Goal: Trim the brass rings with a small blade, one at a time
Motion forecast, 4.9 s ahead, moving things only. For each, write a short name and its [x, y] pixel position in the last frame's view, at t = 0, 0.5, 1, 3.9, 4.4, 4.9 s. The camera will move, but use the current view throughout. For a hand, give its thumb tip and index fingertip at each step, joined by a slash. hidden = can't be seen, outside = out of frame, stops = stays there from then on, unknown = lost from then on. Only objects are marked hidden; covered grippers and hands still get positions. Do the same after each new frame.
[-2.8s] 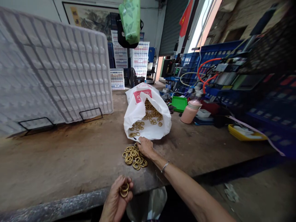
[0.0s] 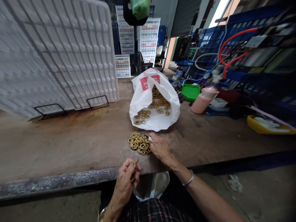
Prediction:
small blade with white handle: [150, 139] [147, 133] [152, 135] [161, 136] [163, 139] [152, 146]
left hand: [135, 160]/[137, 168] [131, 158]/[132, 162] [134, 157]/[132, 158] unknown
right hand: [152, 142]/[148, 139] [146, 135]/[146, 133] [149, 136]/[148, 137] [165, 138]/[161, 136] [160, 138]/[157, 138] [144, 144]/[145, 152]

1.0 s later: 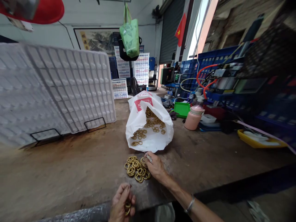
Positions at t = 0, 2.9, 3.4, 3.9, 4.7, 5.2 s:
small blade with white handle: [149, 158] [159, 157] [160, 162] [149, 171] [143, 171] [143, 181]
brass ring: hidden hidden hidden [139, 172] [135, 176] [135, 178]
right hand: [146, 158]/[145, 160] [163, 160]/[159, 157] [157, 161]/[154, 161] [140, 170]/[142, 179] [135, 172]/[137, 179] [142, 181]/[137, 180]

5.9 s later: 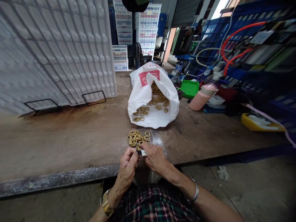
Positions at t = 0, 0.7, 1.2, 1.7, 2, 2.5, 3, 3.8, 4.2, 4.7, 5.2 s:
small blade with white handle: [142, 153] [145, 147] [143, 151] [153, 135] [150, 131] [152, 133] [144, 144] [143, 147] [144, 151] [138, 155] [150, 137]
brass ring: hidden hidden hidden hidden hidden [148, 137] [138, 152] [137, 155] [138, 154] [136, 155] [135, 159]
left hand: [138, 151]/[137, 158] [137, 152]/[137, 158] [136, 152]/[136, 157] [133, 152]/[135, 159] [134, 154]/[135, 151] [134, 151]/[132, 156] [138, 154]/[139, 150] [136, 154]/[137, 160] [136, 154]/[137, 160] [137, 155]/[136, 163] [136, 155]/[136, 160]
right hand: [148, 154]/[142, 150] [137, 145]/[142, 154] [142, 152]/[141, 155] [154, 137]/[152, 137] [149, 133]/[150, 131] [149, 134]/[148, 135] [139, 153]/[140, 152] [138, 150]/[140, 154] [141, 150]/[140, 154] [144, 157]/[139, 153] [149, 138]/[149, 137]

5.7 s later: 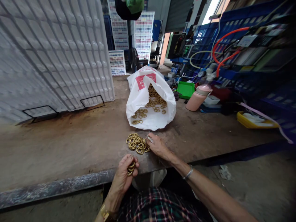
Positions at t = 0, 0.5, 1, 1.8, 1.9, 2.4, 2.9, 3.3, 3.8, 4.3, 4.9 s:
small blade with white handle: [150, 139] [144, 144] [142, 149] [138, 157] [138, 158] [145, 141] [144, 139] [148, 139] [143, 144] [140, 150] [140, 148]
bunch of brass rings: [130, 169] [128, 163] hidden hidden hidden [134, 182] [129, 171] [130, 169] [128, 166] [126, 163] hidden
left hand: [133, 156]/[133, 160] [136, 156]/[138, 153] [136, 154]/[138, 158] [134, 155]/[135, 161] [135, 156]/[135, 161] [136, 160]/[137, 166] [132, 158]/[134, 157] [133, 155]/[132, 158] [133, 157]/[136, 150] [132, 157]/[135, 156] [132, 156]/[134, 161]
right hand: [147, 140]/[146, 141] [138, 151]/[138, 152] [137, 151]/[141, 156] [143, 160]/[139, 158] [144, 161]/[139, 159] [149, 145]/[146, 142] [143, 140]/[143, 140] [144, 139]/[145, 143] [139, 152]/[140, 154] [134, 150]/[136, 154] [135, 148]/[137, 156]

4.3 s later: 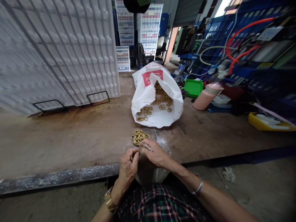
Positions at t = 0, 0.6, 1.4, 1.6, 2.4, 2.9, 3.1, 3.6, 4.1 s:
small blade with white handle: [146, 146] [146, 144] [145, 143] [153, 134] [149, 132] [148, 151] [146, 154] [149, 152] [151, 153]
bunch of brass rings: [131, 158] hidden hidden [135, 169] [132, 175] [130, 160] [129, 163] [133, 165] hidden
brass ring: hidden hidden hidden hidden hidden [141, 151] [140, 156] [142, 158] [143, 161]
left hand: [137, 153]/[140, 152] [137, 151]/[139, 157] [139, 155]/[139, 161] [137, 155]/[138, 161] [135, 162]/[134, 165] [138, 153]/[139, 152] [139, 154]/[139, 159] [142, 158]/[143, 160] [142, 161]/[143, 167]
right hand: [140, 146]/[142, 150] [141, 144]/[143, 152] [149, 146]/[146, 143] [153, 135]/[152, 135] [149, 134]/[147, 133] [144, 152]/[139, 149] [142, 154]/[139, 155] [143, 153]/[146, 159] [144, 153]/[144, 158]

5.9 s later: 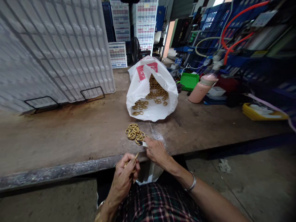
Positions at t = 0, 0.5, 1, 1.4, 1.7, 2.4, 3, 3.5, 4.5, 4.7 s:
small blade with white handle: [143, 144] [145, 137] [145, 140] [142, 145] [143, 144] [139, 151] [145, 139] [146, 130] [142, 143] [140, 144]
bunch of brass rings: [127, 166] [128, 167] [133, 163] [125, 159] hidden hidden [131, 170] [128, 166] [123, 157] [124, 158]
brass ring: hidden hidden [137, 143] [133, 149] [135, 150] [135, 151] [136, 154] [133, 154] hidden hidden
left hand: [136, 157]/[136, 164] [132, 154]/[132, 153] [134, 149]/[134, 146] [133, 150]/[135, 152] [135, 149]/[136, 152] [134, 149]/[135, 154] [135, 154]/[136, 160] [133, 153]/[134, 149] [131, 148]/[133, 152] [133, 149]/[135, 154]
right hand: [148, 147]/[145, 144] [146, 138]/[144, 137] [140, 140]/[139, 142] [135, 146]/[136, 149] [136, 144]/[138, 149] [141, 153]/[137, 152] [148, 143]/[145, 140] [146, 133]/[147, 132] [136, 144]/[136, 148] [134, 144]/[137, 152]

